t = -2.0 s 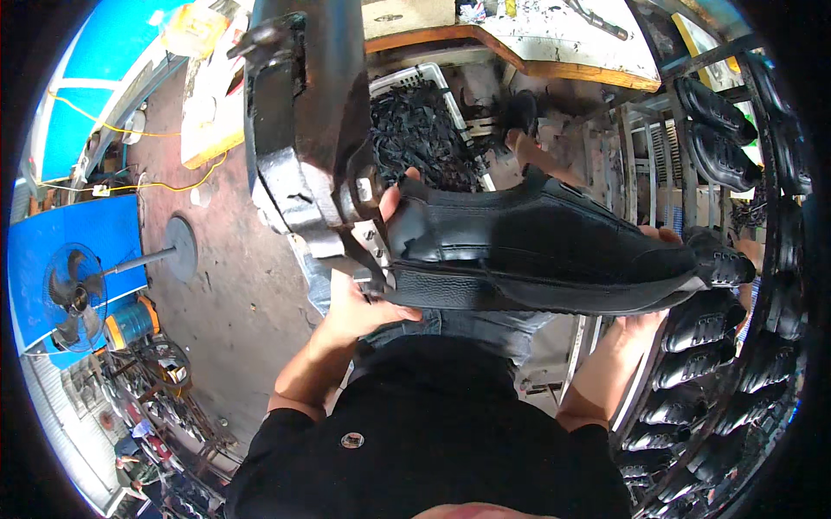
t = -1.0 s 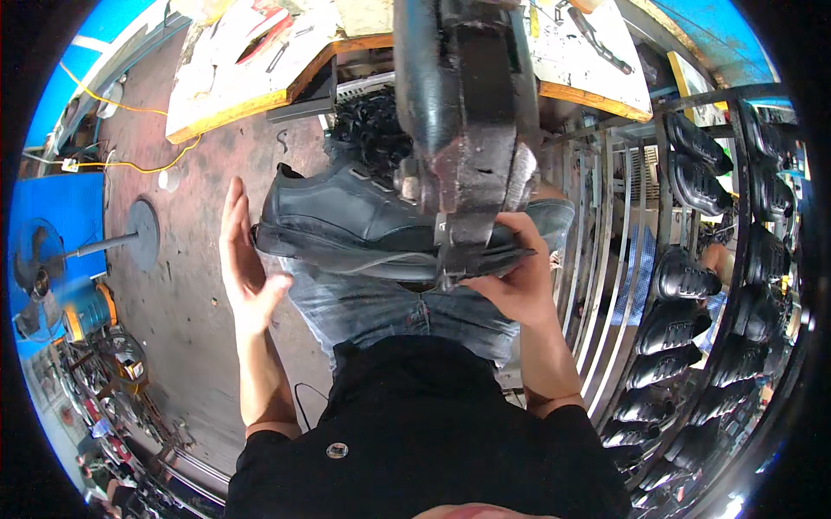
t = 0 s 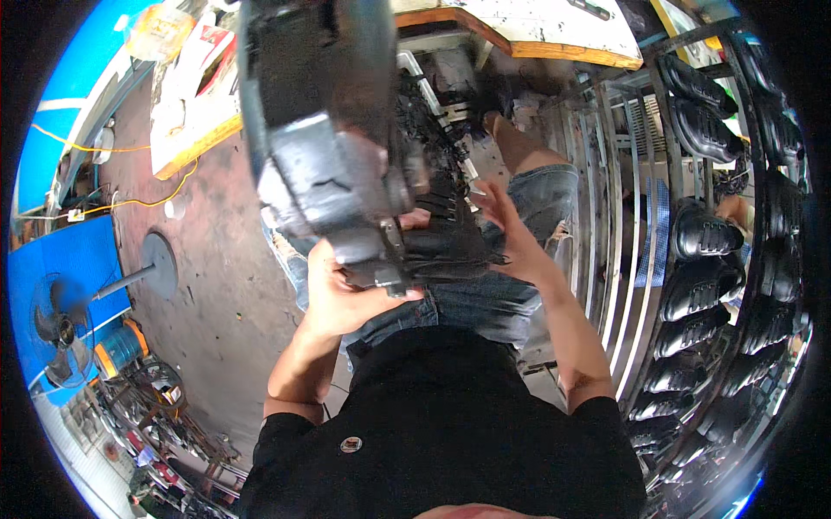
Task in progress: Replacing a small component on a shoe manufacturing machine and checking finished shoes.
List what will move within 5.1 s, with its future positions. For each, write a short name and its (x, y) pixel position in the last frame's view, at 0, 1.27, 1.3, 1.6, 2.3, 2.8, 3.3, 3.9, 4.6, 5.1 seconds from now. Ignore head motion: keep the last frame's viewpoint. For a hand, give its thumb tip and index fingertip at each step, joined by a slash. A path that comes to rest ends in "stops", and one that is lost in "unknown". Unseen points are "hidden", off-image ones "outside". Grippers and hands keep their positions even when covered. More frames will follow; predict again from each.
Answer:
black leather shoe with straps: (439, 240) (481, 236) (478, 236) (387, 247) (431, 252) (428, 240) (431, 237) (437, 230) (456, 234) (489, 230)
left hand: (428, 302)/(407, 225) (325, 261)/(303, 213) (319, 260)/(301, 214) (277, 271)/(246, 226) (402, 294)/(384, 210) (416, 319)/(348, 209) (427, 313)/(371, 205) (423, 308)/(369, 201) (436, 287)/(396, 209) (439, 273)/(402, 201)
right hand: (470, 264)/(489, 177) (568, 275)/(601, 157) (563, 273)/(597, 161) (489, 288)/(505, 168) (429, 302)/(422, 182) (437, 289)/(460, 205) (457, 289)/(472, 213) (475, 273)/(477, 200) (502, 269)/(501, 192) (562, 270)/(538, 187)

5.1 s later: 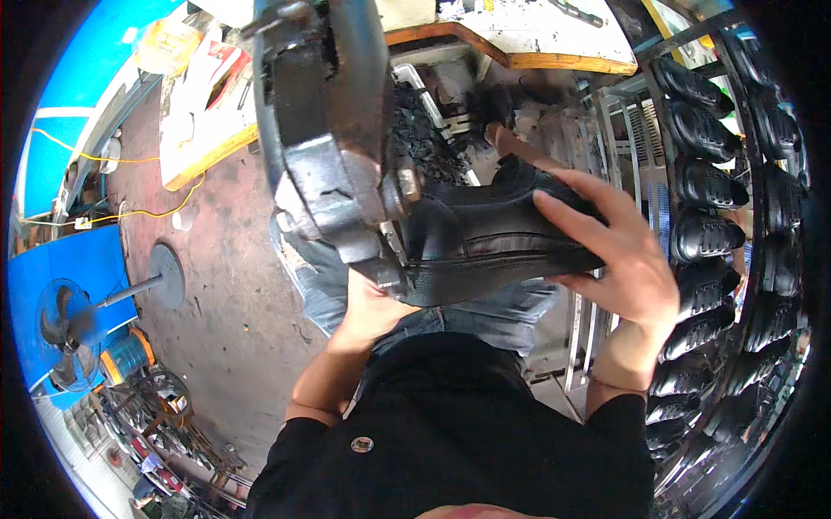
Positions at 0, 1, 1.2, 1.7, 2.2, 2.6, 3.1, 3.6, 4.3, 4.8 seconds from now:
black leather shoe with straps: (493, 240) (505, 222) (514, 236) (524, 231) (516, 230) (493, 234) (530, 242) (525, 235) (488, 239) (524, 238)
left hand: (446, 282)/(410, 213) (410, 270)/(392, 210) (443, 290)/(425, 219) (426, 291)/(387, 215) (339, 253)/(353, 223) (358, 276)/(329, 223) (401, 276)/(381, 203) (359, 258)/(360, 202) (335, 264)/(314, 223) (424, 302)/(384, 214)
right hand: (565, 278)/(540, 197) (570, 256)/(600, 178) (593, 264)/(612, 180) (590, 252)/(633, 178) (565, 261)/(644, 177) (551, 266)/(617, 172) (602, 263)/(661, 200) (659, 240)/(656, 188) (529, 270)/(606, 172) (655, 226)/(643, 165)

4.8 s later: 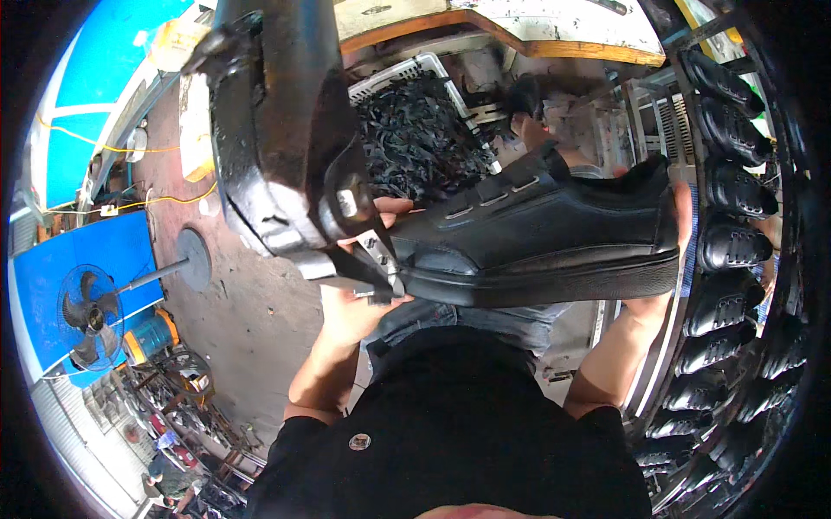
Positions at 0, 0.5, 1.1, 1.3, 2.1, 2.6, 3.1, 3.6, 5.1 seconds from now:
black leather shoe with straps: (532, 240) (532, 224) (535, 226) (527, 224) (523, 226) (503, 230) (498, 257) (518, 250) (494, 226)
left hand: (424, 301)/(387, 211) (395, 292)/(364, 217) (389, 277)/(365, 217) (374, 276)/(367, 222) (368, 275)/(353, 239) (357, 251)/(361, 212) (361, 224)/(358, 186) (385, 241)/(395, 184) (335, 272)/(320, 227)
right hand: (676, 234)/(667, 165) (673, 197)/(653, 138) (669, 171)/(628, 129) (675, 172)/(623, 143) (659, 170)/(613, 136) (625, 213)/(618, 142) (540, 289)/(602, 230) (648, 266)/(650, 225) (638, 211)/(606, 154)

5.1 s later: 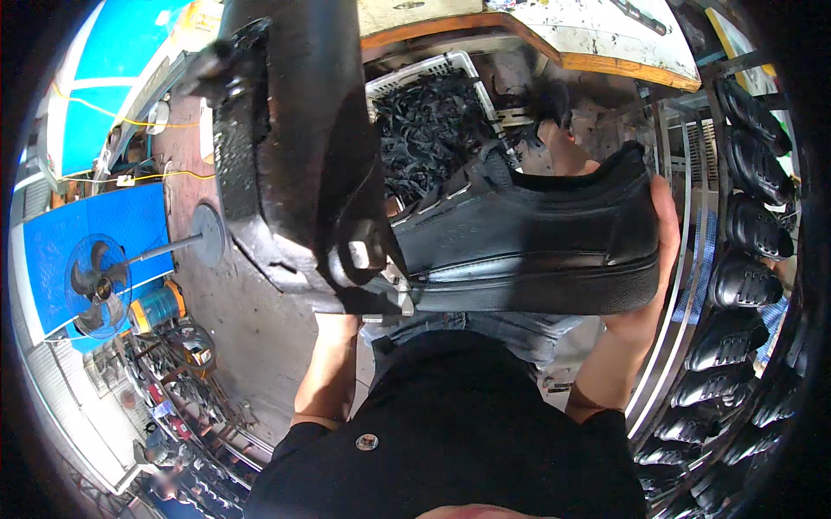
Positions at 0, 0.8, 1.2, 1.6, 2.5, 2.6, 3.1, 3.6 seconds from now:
black leather shoe with straps: (513, 247) (496, 243) (508, 280) (497, 271) (414, 282) (402, 276) (364, 285) (373, 272)
left hand: (347, 274)/(337, 224) (431, 203)/(519, 225) (441, 231)/(523, 221) (431, 222)/(520, 227) (351, 264)/(415, 248) (335, 270)/(404, 244) (304, 286)/(377, 246) (308, 273)/(379, 244)
right hand: (658, 249)/(634, 184) (549, 329)/(580, 279) (550, 307)/(590, 245) (536, 302)/(582, 244) (454, 282)/(459, 221) (436, 280)/(433, 225) (389, 279)/(382, 224) (397, 245)/(390, 205)

